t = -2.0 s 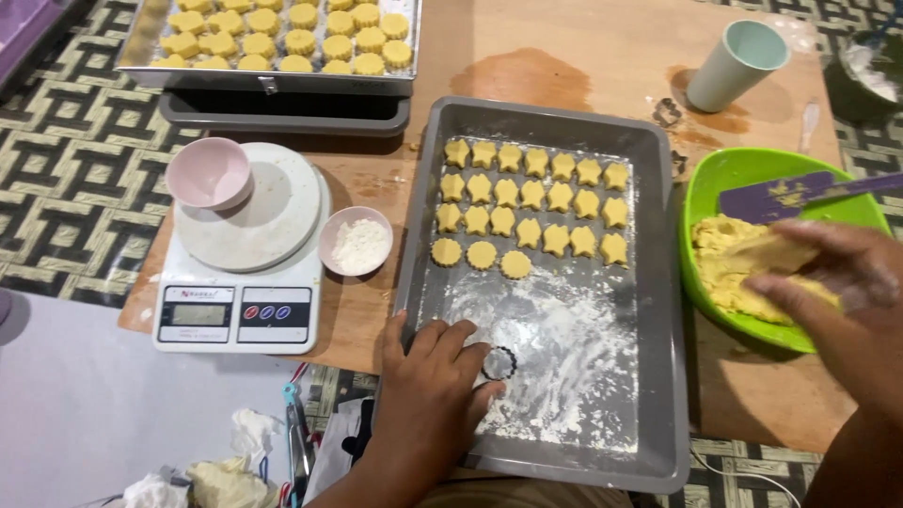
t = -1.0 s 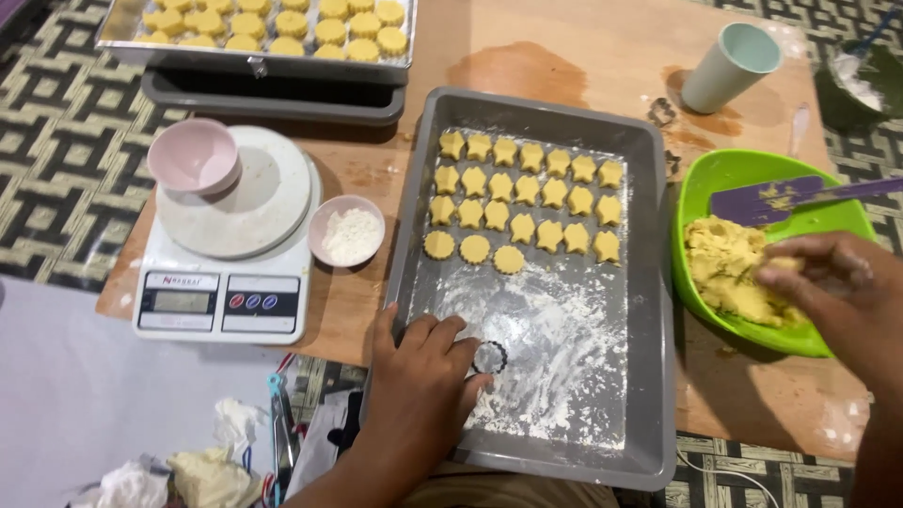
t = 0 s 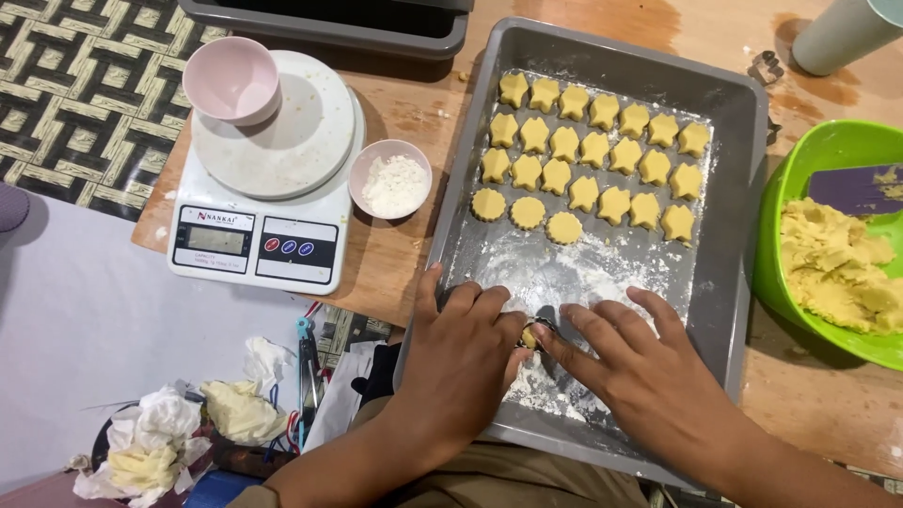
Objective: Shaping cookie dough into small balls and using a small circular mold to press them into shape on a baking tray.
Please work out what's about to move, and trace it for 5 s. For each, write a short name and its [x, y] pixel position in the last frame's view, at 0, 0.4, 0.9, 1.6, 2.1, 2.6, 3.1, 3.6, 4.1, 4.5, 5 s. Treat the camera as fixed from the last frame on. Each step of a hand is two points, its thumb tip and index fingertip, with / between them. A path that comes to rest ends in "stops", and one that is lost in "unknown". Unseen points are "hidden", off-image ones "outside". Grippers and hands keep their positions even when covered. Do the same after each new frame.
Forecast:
small piece of yellow dough: [531, 337] [536, 332] stops
left hand: [521, 350]/[513, 321] [520, 349]/[516, 323] [523, 346]/[521, 316] [526, 347]/[527, 315] [524, 348]/[524, 317] [530, 352]/[536, 306] [527, 350]/[534, 309] [529, 349]/[536, 307] [533, 349]/[539, 307] [536, 353]/[535, 311] [536, 357]/[534, 315]
right hand: [597, 374]/[545, 324] [585, 375]/[538, 332] [605, 360]/[544, 317] [607, 364]/[566, 337] [603, 361]/[550, 332] [610, 357]/[551, 320] [601, 363]/[552, 332] [602, 358]/[554, 324] [616, 369]/[557, 327] [746, 274]/[729, 238] [865, 262]/[877, 266]

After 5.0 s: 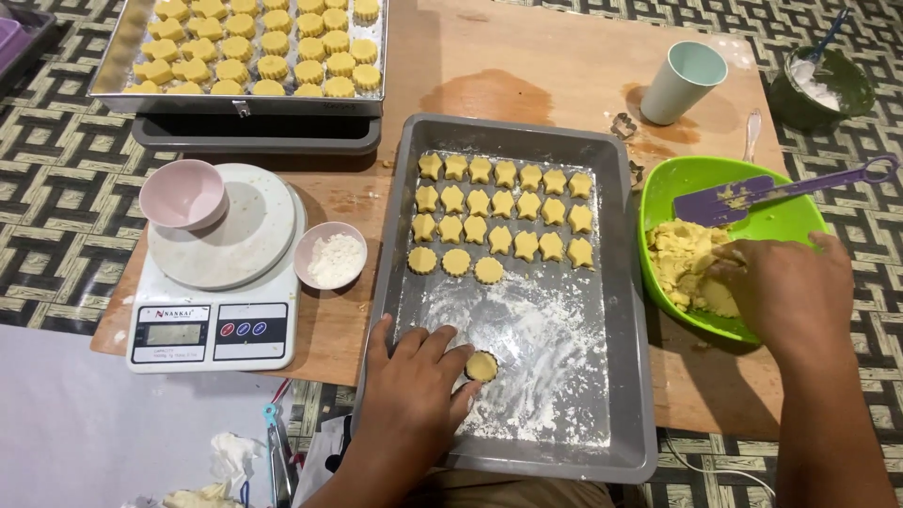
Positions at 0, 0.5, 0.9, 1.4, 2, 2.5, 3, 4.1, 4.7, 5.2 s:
small piece of yellow dough: hidden hidden [735, 232] [518, 361] [474, 359] [475, 362] [481, 363] hidden hidden hidden
right hand: [719, 262]/[730, 264] [695, 265]/[713, 253] [752, 231]/[743, 209] [533, 365]/[517, 350] [499, 378]/[482, 358] [501, 382]/[493, 366] [488, 410]/[479, 369] [514, 402]/[500, 348] [495, 423]/[483, 356] [518, 399]/[491, 341]

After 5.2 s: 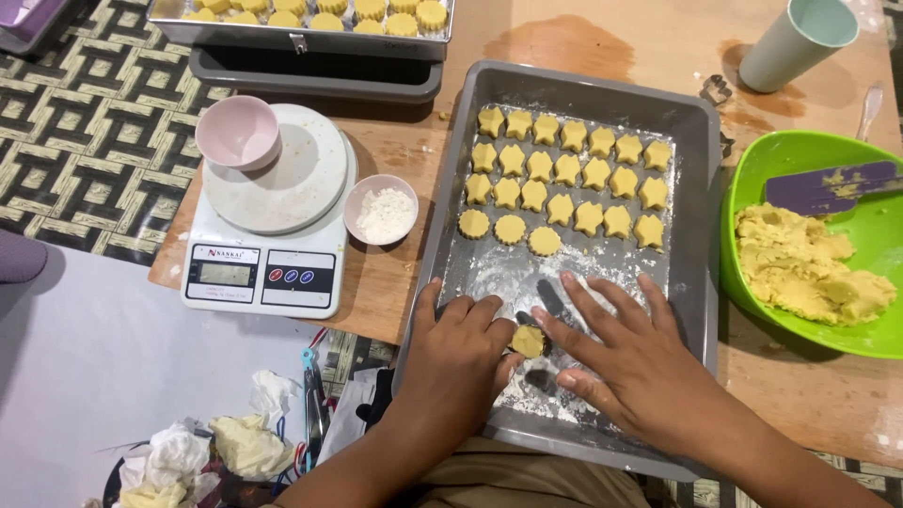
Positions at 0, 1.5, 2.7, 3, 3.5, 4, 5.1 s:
left hand: [514, 361]/[505, 332] [506, 359]/[507, 324] [511, 363]/[511, 315] [511, 363]/[511, 326] [512, 365]/[512, 330] [512, 363]/[509, 327] [514, 372]/[500, 338]
right hand: [565, 376]/[541, 313] [532, 397]/[523, 336] [543, 405]/[524, 333] [556, 402]/[530, 330] [542, 406]/[528, 333] [552, 416]/[546, 342] [592, 364]/[583, 318]

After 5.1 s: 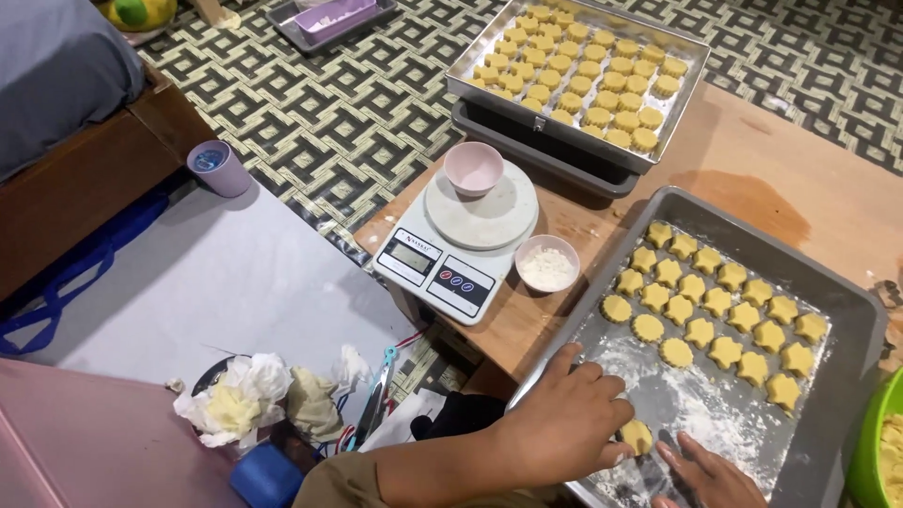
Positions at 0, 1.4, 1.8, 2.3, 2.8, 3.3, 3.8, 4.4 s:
round fluted metal cookie cutter: [635, 437] [639, 445] [646, 452] [645, 468] [645, 470] [729, 452] [670, 426] [666, 428]
small piece of yellow dough: [635, 437] [635, 437] [635, 437] [645, 456] [656, 475] [735, 451] [673, 426] [666, 428]
left hand: [625, 453]/[615, 417] [640, 466]/[632, 423] [655, 484]/[637, 427] [642, 470]/[649, 433] [634, 440]/[653, 422] [645, 436]/[658, 421] [646, 460]/[662, 403] [647, 464]/[664, 405]
right hand: [657, 502]/[661, 450] outside/[653, 462] outside/[664, 469] outside/[653, 460] [663, 496]/[652, 457] [737, 478]/[732, 428] [676, 483]/[686, 407] [673, 478]/[699, 397]

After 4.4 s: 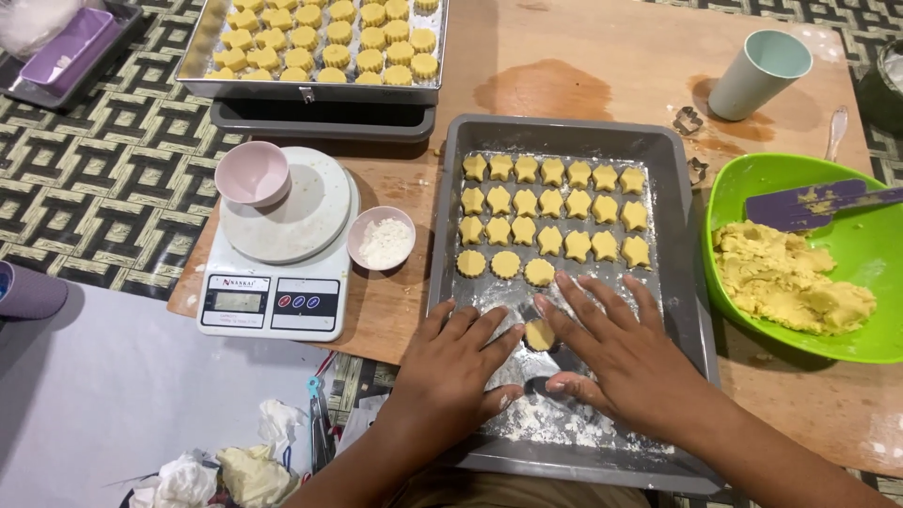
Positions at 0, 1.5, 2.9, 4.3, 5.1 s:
round fluted metal cookie cutter: [539, 334] [539, 334] [534, 366] [547, 298] [530, 292]
small piece of yellow dough: [539, 334] [539, 334] [534, 365] [547, 298] [530, 292]
left hand: [518, 387]/[515, 325] [513, 394]/[513, 352] [539, 279]/[547, 270] [549, 322]/[569, 275] [539, 327]/[545, 274]
right hand: [551, 383]/[544, 300] [562, 381]/[561, 316] [542, 376]/[517, 352] [557, 296]/[549, 223] [569, 277]/[554, 247]

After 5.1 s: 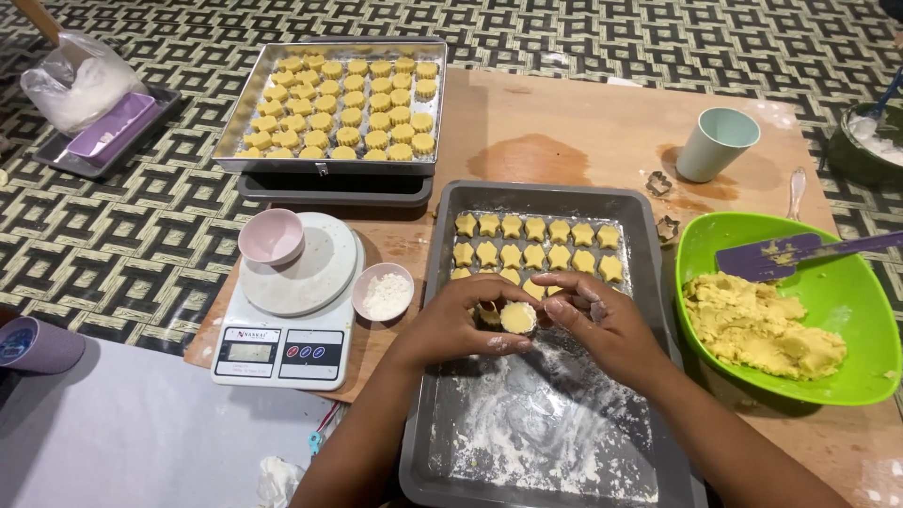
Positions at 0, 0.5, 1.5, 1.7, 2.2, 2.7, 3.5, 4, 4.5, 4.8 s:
round fluted metal cookie cutter: [518, 317] [519, 316] [520, 322] [519, 323] [522, 328] [522, 328] [534, 325] stops
small piece of yellow dough: [518, 317] [519, 316] [520, 322] [519, 323] [522, 328] [522, 328] [534, 325] stops
left hand: [527, 349]/[531, 301] [527, 349]/[530, 304] [531, 358]/[534, 309] [530, 356]/[535, 308] [527, 360]/[532, 312] [529, 360]/[534, 316] [526, 365]/[539, 318] stops
right hand: [552, 304]/[540, 278] [604, 274]/[596, 247] [563, 300]/[556, 280] [563, 300]/[556, 279] [554, 316]/[542, 293] [549, 319]/[536, 302] [568, 321]/[556, 305] stops

